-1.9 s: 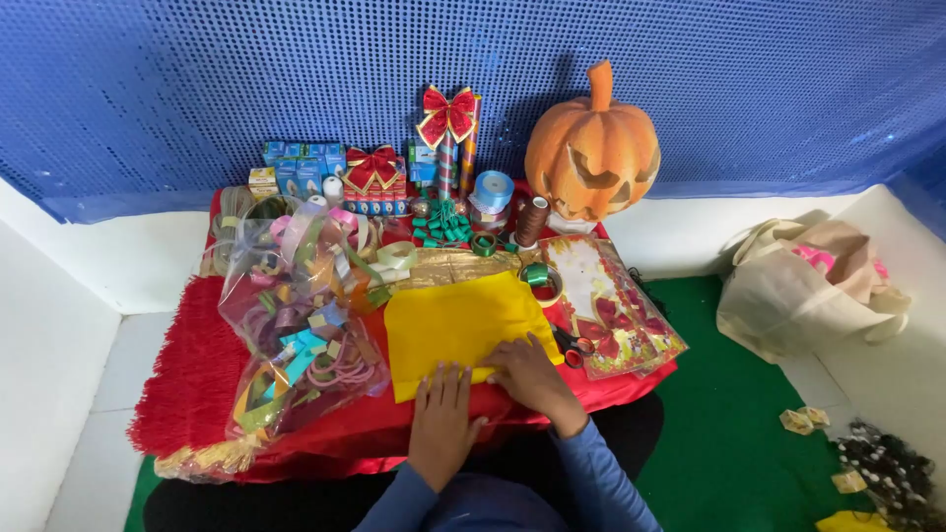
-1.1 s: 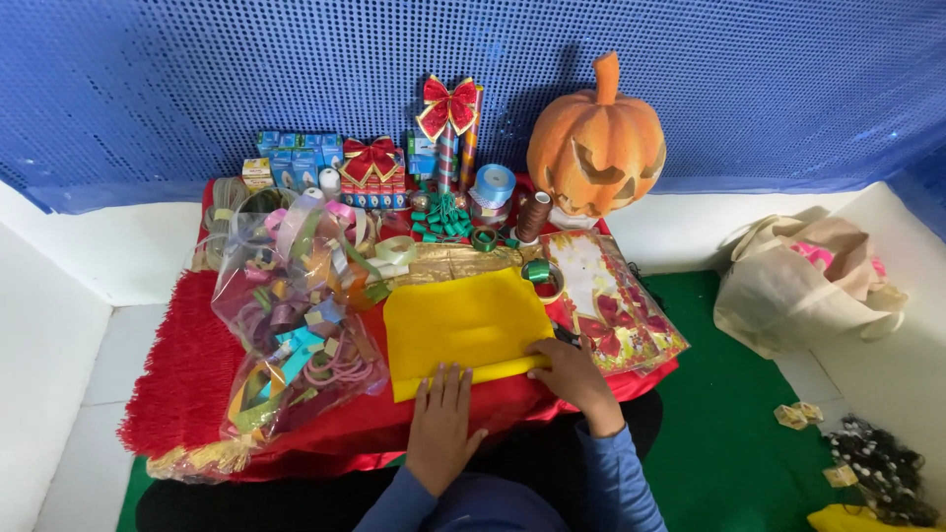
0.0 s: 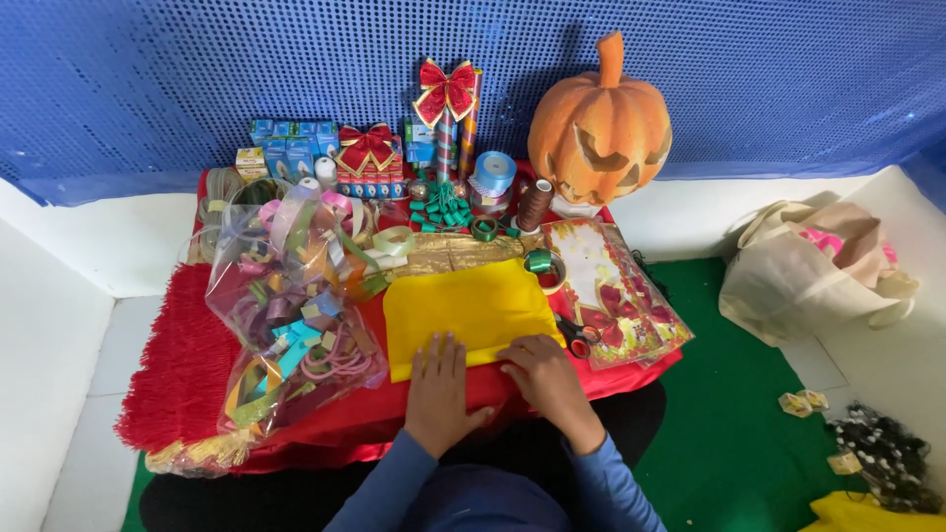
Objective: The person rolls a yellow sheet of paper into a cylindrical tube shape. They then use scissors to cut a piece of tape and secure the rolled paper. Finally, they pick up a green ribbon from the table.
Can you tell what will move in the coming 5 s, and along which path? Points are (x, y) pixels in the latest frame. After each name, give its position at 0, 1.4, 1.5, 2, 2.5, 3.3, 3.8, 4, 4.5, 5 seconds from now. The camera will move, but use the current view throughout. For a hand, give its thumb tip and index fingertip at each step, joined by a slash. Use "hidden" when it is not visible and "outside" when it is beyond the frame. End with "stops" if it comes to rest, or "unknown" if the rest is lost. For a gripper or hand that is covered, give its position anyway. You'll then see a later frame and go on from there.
left hand: (493, 409)/(462, 343) (493, 375)/(453, 321) (492, 377)/(454, 320) (498, 404)/(452, 339) (502, 386)/(461, 328) (488, 366)/(451, 316) (464, 334)/(449, 307) (458, 330)/(450, 303) (452, 326)/(442, 299) (500, 378)/(456, 330)
right hand: (503, 365)/(499, 355) (494, 345)/(490, 336) (494, 345)/(489, 337) (503, 357)/(482, 351) (493, 356)/(481, 351) (488, 343)/(481, 341) (483, 333)/(485, 335) (481, 329)/(483, 328) (465, 279)/(465, 265) (468, 278)/(466, 263)

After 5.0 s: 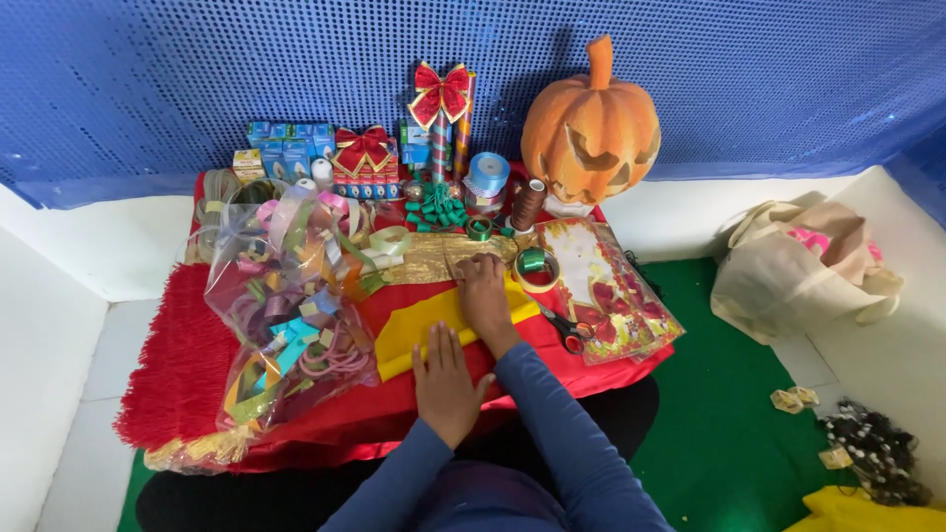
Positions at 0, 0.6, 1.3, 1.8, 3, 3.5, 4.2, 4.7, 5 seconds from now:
yellow sheet: (454, 325) (454, 325) (450, 315) (450, 316) (484, 360) (491, 359) (488, 350) stops
left hand: (495, 374)/(451, 328) (505, 385)/(453, 328) (481, 366)/(441, 306) (476, 359)/(438, 304) (421, 372)/(399, 336) (486, 409)/(485, 371) (499, 408)/(485, 355) (500, 402)/(483, 346) (504, 395)/(481, 338)
right hand: (462, 277)/(461, 262) (471, 271)/(460, 260) (474, 323)/(463, 315) (471, 322)/(457, 315) (503, 364)/(489, 354) (511, 359)/(496, 351) (516, 346)/(510, 348) (512, 339)/(508, 341) (506, 333)/(501, 329)

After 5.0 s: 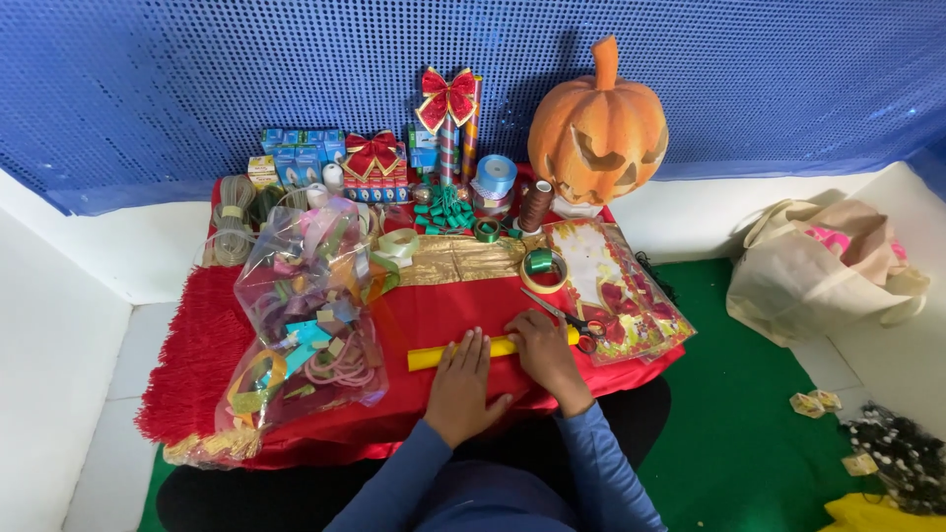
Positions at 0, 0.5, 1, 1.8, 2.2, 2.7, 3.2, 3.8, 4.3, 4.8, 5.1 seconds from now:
yellow sheet: (494, 347) (493, 347) (493, 348) (493, 350) (494, 354) (494, 358) (475, 356) stops
roll of masking tape: (542, 272) (542, 272) (542, 272) (542, 272) (542, 272) (542, 272) (542, 272) (542, 272) (542, 272) (540, 252) (565, 248)
shiny green ribbon coil: (538, 260) (538, 260) (538, 260) (538, 260) (538, 260) (538, 260) (538, 260) (533, 260) (515, 258) (516, 259) (536, 272)
left hand: (511, 396)/(488, 339) (511, 395)/(487, 338) (509, 396)/(488, 339) (509, 398)/(489, 343) (491, 374)/(490, 338) (489, 366)/(488, 351) (472, 367)/(465, 358) (462, 365)/(465, 359) (462, 371)/(465, 361) (473, 367)/(466, 357) (474, 366)/(467, 354)
right hand: (513, 333)/(508, 329) (512, 333)/(501, 330) (505, 340)/(497, 334) (505, 348)/(503, 344) (504, 362)/(505, 350) (506, 367)/(508, 355) (485, 357)/(486, 351) (527, 268)/(542, 244) (524, 233)/(523, 226) (539, 274)/(542, 269) (563, 276)/(565, 268)

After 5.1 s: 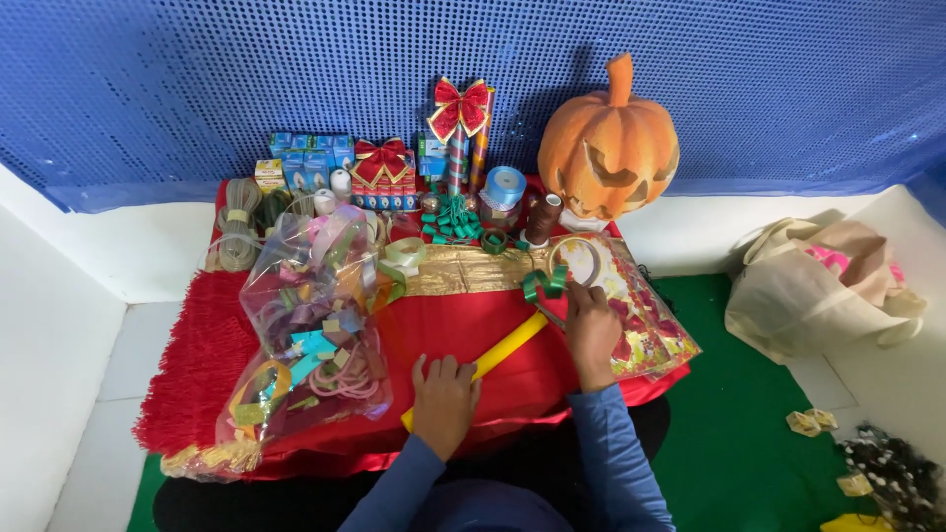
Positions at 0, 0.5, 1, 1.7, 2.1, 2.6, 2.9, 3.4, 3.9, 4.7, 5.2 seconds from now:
roll of masking tape: (573, 263) (612, 266) (508, 353) (505, 361) (508, 367) stops
black and red scissors: (557, 322) (557, 322) (557, 322) (557, 322) (557, 322) (557, 322) (557, 322) (557, 322) (557, 322) (578, 350) (596, 391)
right hand: (569, 290)/(571, 283) (606, 293)/(608, 283) (535, 381)/(521, 365) (517, 392)/(512, 366) (518, 399)/(509, 374) (538, 375)/(545, 364) (538, 367)/(538, 367) (537, 364)/(532, 367) (540, 366)/(533, 368) (591, 358)/(598, 339) (613, 409)/(611, 393)

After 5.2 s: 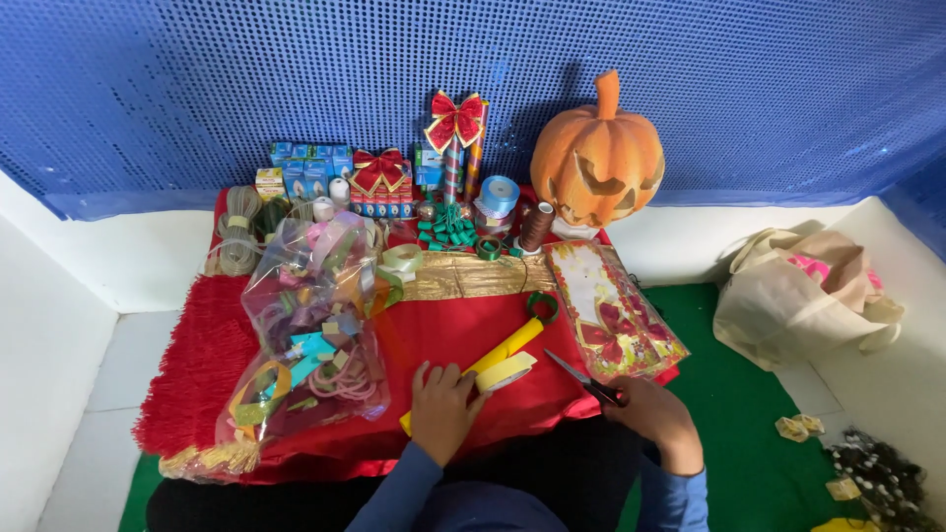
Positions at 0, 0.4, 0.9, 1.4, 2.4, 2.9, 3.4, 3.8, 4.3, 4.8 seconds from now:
roll of masking tape: (504, 372) (503, 373) (503, 374) (503, 372) (501, 371) (503, 373) (503, 373) (503, 372) (563, 315) (608, 304)
black and red scissors: (590, 384) (585, 401) (567, 408) (562, 404) (562, 401) (596, 385) stops
small piece of tape: hidden hidden (529, 359) (529, 359) (523, 355) (578, 355) (566, 341) stops
left hand: (487, 391)/(471, 374) (483, 390)/(469, 374) (487, 390)/(471, 375) (486, 391)/(470, 376) (487, 391)/(469, 376) (488, 392)/(469, 377) (486, 392)/(469, 377) (485, 392)/(470, 376) (476, 384)/(468, 355) (476, 385)/(472, 371)
right hand: (606, 410)/(604, 395) (589, 443)/(589, 417) (572, 445)/(561, 420) (566, 433)/(559, 421) (565, 429)/(559, 420) (586, 394)/(585, 386) (602, 400)/(607, 378) (525, 388)/(520, 342) (580, 329)/(587, 318) (602, 321)/(607, 307)

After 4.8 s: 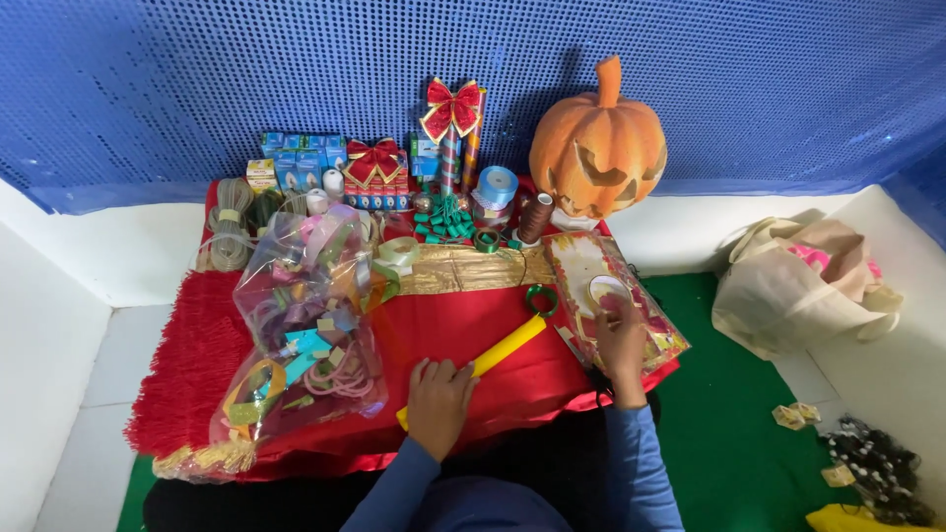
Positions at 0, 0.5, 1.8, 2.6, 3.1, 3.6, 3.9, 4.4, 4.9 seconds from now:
small piece of tape: (565, 334) (564, 333) (493, 359) stops
right hand: (601, 312)/(606, 298) (568, 330)/(568, 332) (503, 356)/(500, 356) (496, 361)/(501, 351) (497, 361)/(505, 351) (495, 361)/(496, 360) (497, 360)/(492, 357) (499, 382)/(490, 355) (504, 386)/(494, 354)

